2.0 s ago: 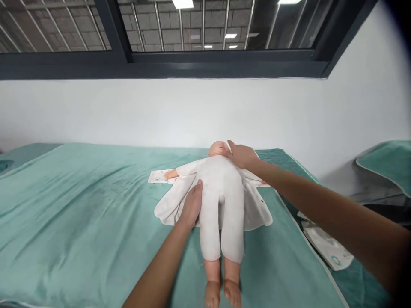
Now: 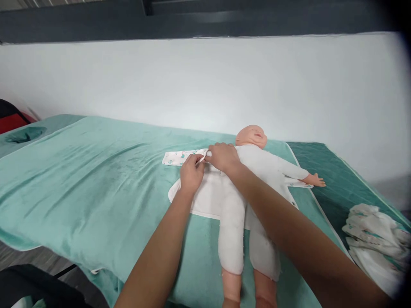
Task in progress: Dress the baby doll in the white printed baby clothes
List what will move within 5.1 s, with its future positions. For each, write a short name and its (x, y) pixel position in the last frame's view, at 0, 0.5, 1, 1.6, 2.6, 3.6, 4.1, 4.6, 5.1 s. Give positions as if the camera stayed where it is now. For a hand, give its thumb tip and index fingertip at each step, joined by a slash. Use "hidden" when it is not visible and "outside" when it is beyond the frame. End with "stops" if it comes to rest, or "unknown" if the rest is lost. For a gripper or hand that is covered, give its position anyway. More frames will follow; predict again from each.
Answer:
baby doll: (253, 173) (250, 173) (246, 170) (232, 169) (229, 157) (227, 158) (222, 156) (222, 156) (228, 170)
white printed baby shirt: (215, 190) (218, 187) (216, 187) (238, 193) (252, 188) (253, 194) (253, 178) (258, 179) (239, 171)
left hand: (201, 160)/(204, 158) (196, 165)/(196, 166) (210, 157)/(208, 161) (227, 136)/(224, 140) (280, 161)/(282, 157) (267, 154)/(272, 151) (260, 154)/(267, 153) (265, 157)/(264, 154) (248, 140)/(255, 141)
right hand: (206, 155)/(211, 155) (277, 158)/(273, 154) (276, 159)/(272, 159) (258, 165)/(252, 152) (251, 168)/(246, 155) (273, 168)/(279, 172) (306, 152)/(291, 159) (316, 154)/(297, 150) (283, 172)/(269, 149)

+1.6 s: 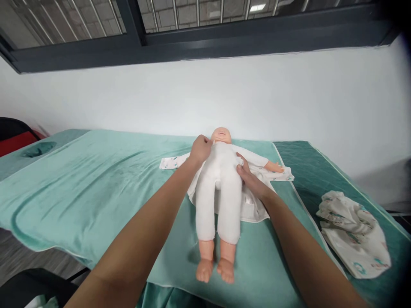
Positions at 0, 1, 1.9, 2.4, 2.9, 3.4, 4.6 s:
baby doll: (220, 169) (218, 159) (217, 160) (212, 158) (212, 158) (219, 170) (219, 170)
white printed baby shirt: (225, 188) (237, 184) (242, 190) (239, 176) (243, 176) (224, 170) (215, 170)
left hand: (212, 140)/(210, 144) (260, 159)/(263, 155) (249, 154)/(254, 151) (243, 154)/(249, 153) (248, 157)/(249, 154) (231, 143)/(237, 143) (195, 201)/(196, 189)
right hand: (238, 163)/(236, 153) (233, 166)/(231, 155) (257, 166)/(262, 169) (279, 150)/(268, 156) (284, 150)/(272, 149) (254, 166)/(246, 149) (232, 202)/(223, 198)

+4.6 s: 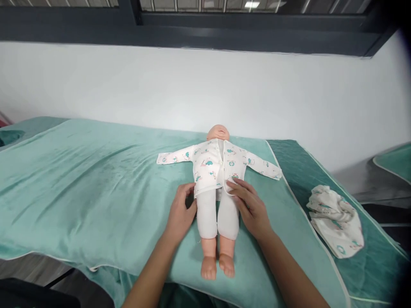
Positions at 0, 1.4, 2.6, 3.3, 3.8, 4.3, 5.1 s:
left hand: (197, 197)/(198, 185) (188, 202)/(190, 201) (180, 147)/(188, 147) (172, 170)/(166, 162) (194, 190)/(192, 184) (197, 189)/(194, 181) (189, 172)/(189, 174)
right hand: (236, 197)/(228, 193) (255, 210)/(245, 189) (255, 154)/(251, 153) (264, 170)/(277, 158) (249, 193)/(252, 183) (254, 195)/(255, 184) (258, 178)/(258, 179)

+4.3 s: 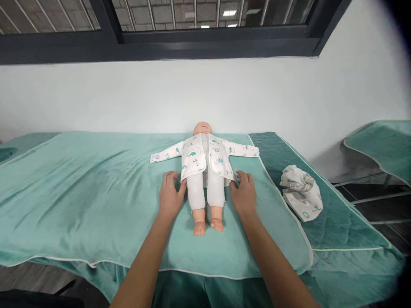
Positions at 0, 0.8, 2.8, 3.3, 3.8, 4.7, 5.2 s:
white printed baby pants: (301, 192) (301, 192) (301, 192) (301, 192) (296, 204) (198, 224) (212, 247)
left hand: (184, 181)/(180, 174) (176, 166)/(176, 169) unknown
right hand: (234, 181)/(234, 171) (234, 165)/(235, 166) unknown

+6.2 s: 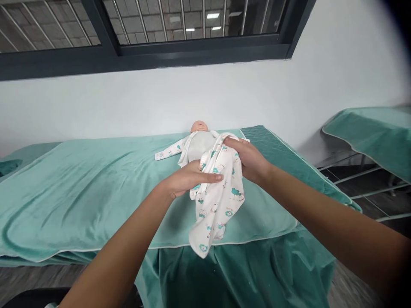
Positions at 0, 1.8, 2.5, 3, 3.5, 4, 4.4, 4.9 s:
white printed baby pants: (217, 193) (218, 205) (216, 187) (217, 190) (206, 193) (207, 190) (207, 187) (207, 185)
left hand: (224, 178)/(227, 167) (221, 194)/(225, 182) (202, 170)/(200, 164) (181, 186)/(185, 183) (211, 169)/(208, 168) (202, 150)/(200, 157) (203, 160)/(203, 160) (201, 165)/(204, 168)
right hand: (223, 139)/(218, 145) (225, 186)/(229, 183) (226, 169)/(228, 162) (225, 172)/(227, 162) (213, 163)/(213, 164) (207, 168)/(206, 172) (202, 166)/(201, 168) (202, 165)/(204, 166)

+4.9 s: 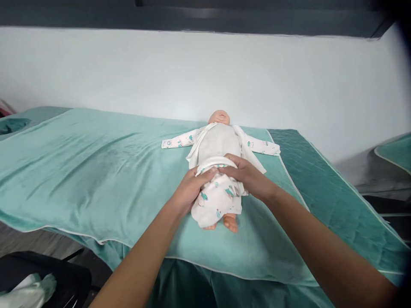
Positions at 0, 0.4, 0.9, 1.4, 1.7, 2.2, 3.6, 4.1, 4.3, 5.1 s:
white printed baby pants: (217, 193) (226, 222) (217, 228) (208, 209) (209, 197) (211, 192) (216, 195) stops
left hand: (218, 171)/(221, 174) (215, 198)/(220, 198) (204, 235)/(200, 227) (198, 202)/(199, 198) (197, 180)/(197, 177) (198, 165)/(202, 162) (175, 141)/(174, 145) (191, 143)/(188, 137) (193, 135)/(196, 131) (217, 166)/(214, 164)
right hand: (220, 171)/(221, 171) (221, 187)/(214, 187) (220, 198)/(217, 195) (216, 198)/(225, 196) (223, 180)/(225, 180) (217, 189)/(222, 184) (248, 151)/(250, 151) (252, 157)/(250, 149) (243, 157)/(239, 150) (236, 188)/(239, 179)

